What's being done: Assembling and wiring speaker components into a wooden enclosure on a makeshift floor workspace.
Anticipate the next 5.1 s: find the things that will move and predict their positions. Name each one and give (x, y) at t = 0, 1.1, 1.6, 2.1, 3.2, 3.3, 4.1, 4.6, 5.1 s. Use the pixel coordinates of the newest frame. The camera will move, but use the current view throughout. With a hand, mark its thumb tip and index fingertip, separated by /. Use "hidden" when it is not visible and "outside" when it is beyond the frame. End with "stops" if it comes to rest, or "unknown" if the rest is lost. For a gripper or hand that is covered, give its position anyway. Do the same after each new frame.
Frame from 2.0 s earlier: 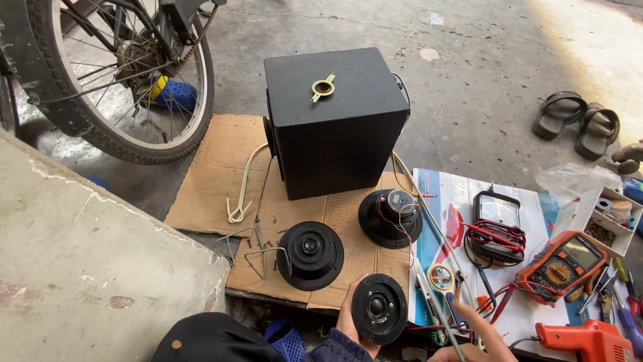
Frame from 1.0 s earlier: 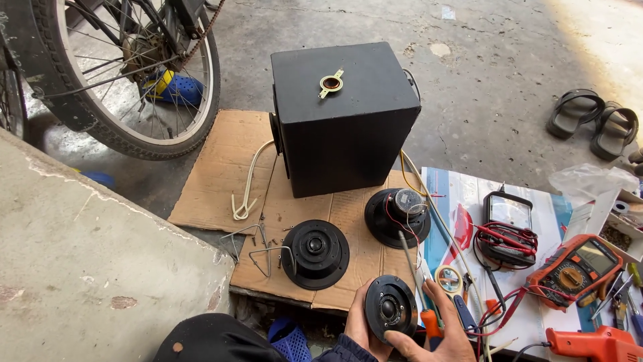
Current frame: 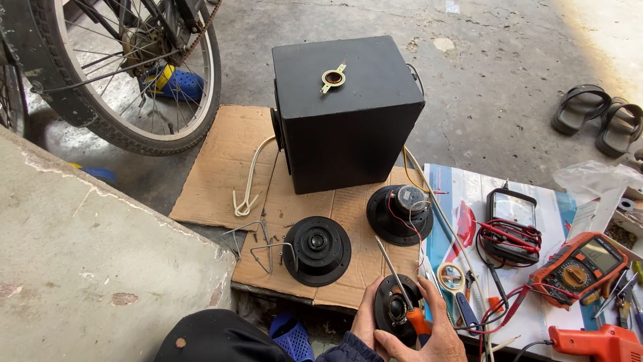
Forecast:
orange and blue handled screwdriver: (411, 307) hidden hidden (452, 341) (471, 294) (468, 287) (462, 273) (469, 282) (474, 273)
silver dome tweeter driver with tabs: (396, 307) (392, 306) (395, 308) (395, 309) (387, 299) stops

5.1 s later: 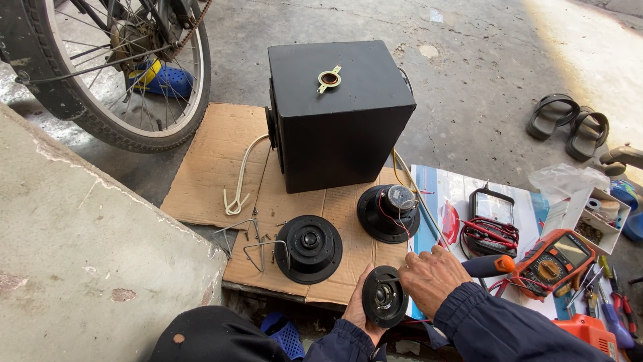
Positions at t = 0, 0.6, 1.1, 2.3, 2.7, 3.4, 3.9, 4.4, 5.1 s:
orange and blue handled screwdriver: (464, 268) (471, 279) (478, 288) (446, 257) (444, 251) (462, 284) stops
black round tweeter faceplate: (385, 296) (385, 293) (386, 294) (391, 296) (389, 296) (389, 294) (414, 290) (423, 290) (424, 292)
silver dome tweeter driver with tabs: (383, 296) (383, 293) (384, 294) (389, 296) (388, 294) (389, 292) (381, 289) (382, 289) (371, 285)
left hand: (367, 268)/(385, 271) (367, 269)/(386, 271) (368, 269)/(387, 272) (369, 270)/(391, 273) (368, 270)/(381, 270) (363, 270)/(381, 270) (352, 264)/(391, 264) (361, 272)/(387, 265) (348, 273)/(364, 278)
right hand: (410, 281)/(411, 276) (416, 282)/(425, 283) (411, 283)/(422, 286) (438, 275)/(434, 260) (448, 265)/(445, 253) (367, 331)/(399, 259) (391, 324)/(430, 254) (398, 321)/(440, 257) (399, 322)/(441, 261)

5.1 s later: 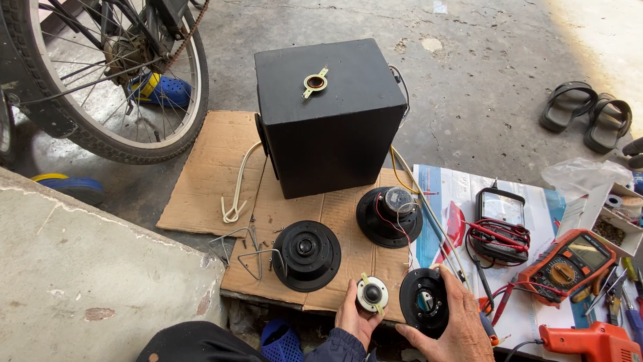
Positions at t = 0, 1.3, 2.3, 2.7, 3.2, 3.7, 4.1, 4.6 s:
black round tweeter faceplate: (425, 302) (420, 307) (419, 307) (422, 306) (414, 305) (412, 305) (396, 290) (367, 252)
left hand: (349, 282)/(366, 285) (355, 284)/(357, 285) (355, 295)/(354, 285) (352, 298)/(353, 284) (354, 300)/(357, 286) (354, 302)/(356, 288) (353, 296)/(352, 284) (333, 261)/(336, 264)
right hand: (400, 333)/(443, 268) (395, 338)/(436, 275) (393, 337)/(435, 274) (396, 336)/(440, 274) (390, 335)/(432, 274) (388, 338)/(429, 272) (378, 322)/(412, 259) (355, 282)/(374, 222)

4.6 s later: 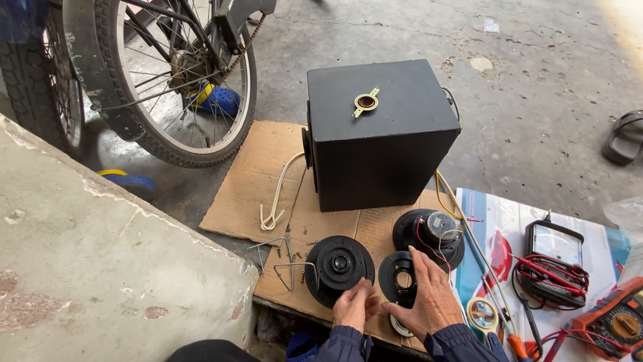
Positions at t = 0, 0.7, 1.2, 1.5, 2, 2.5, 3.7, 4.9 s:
black round tweeter faceplate: (403, 280) (390, 273) (386, 271) (386, 272) (385, 272) (375, 269) (373, 271) (370, 271)
black stepped round speaker driver: (340, 268) (329, 259) stops
left hand: (365, 283)/(367, 287) (343, 271)/(348, 268) (352, 273)/(353, 271) (367, 280)/(366, 277) (362, 281)/(363, 279) (357, 279)/(355, 277) (354, 280)/(353, 277) (351, 280)/(349, 277)
right hand: (388, 309)/(412, 248) (376, 301)/(399, 244) (374, 298)/(395, 243) (371, 299)/(392, 245) (397, 305)/(429, 256) (450, 359)/(485, 310) outside/(474, 326) outside/(472, 329)

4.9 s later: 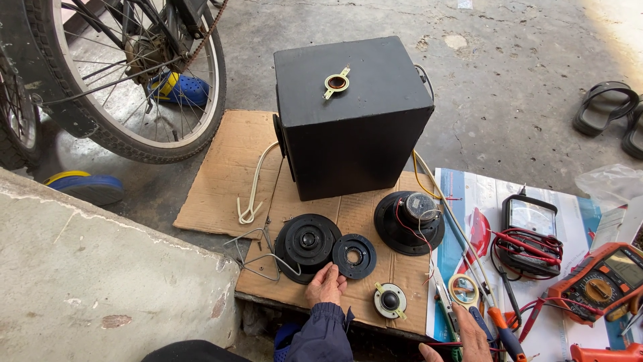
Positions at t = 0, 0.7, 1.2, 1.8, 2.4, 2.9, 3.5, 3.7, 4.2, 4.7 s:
left hand: (335, 267)/(333, 264) (334, 267)/(333, 265) (331, 270)/(332, 268) (369, 286)/(368, 285) (376, 284)/(375, 283) (376, 282)/(376, 280) (377, 298)/(375, 283) stops
right hand: (419, 347)/(453, 305) (418, 347)/(452, 306) (419, 336)/(443, 306) (413, 314)/(416, 316) (408, 312)/(412, 311) stops

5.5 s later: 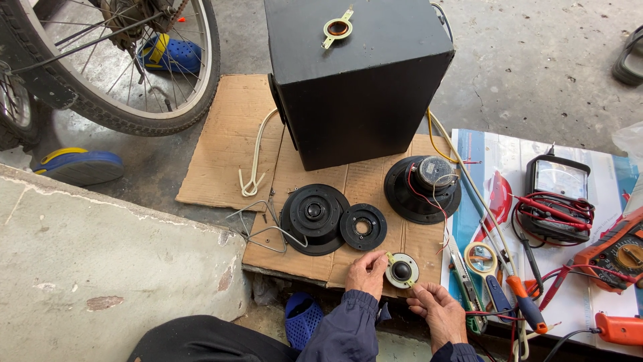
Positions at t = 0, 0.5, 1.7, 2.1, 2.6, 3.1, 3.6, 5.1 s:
right hand: (418, 289)/(419, 288) (419, 287)/(419, 288) (418, 286)/(418, 288) (419, 286)/(419, 287) (419, 286)/(420, 286) (420, 283)/(420, 285) (420, 285)/(420, 286) (411, 282)/(427, 272)

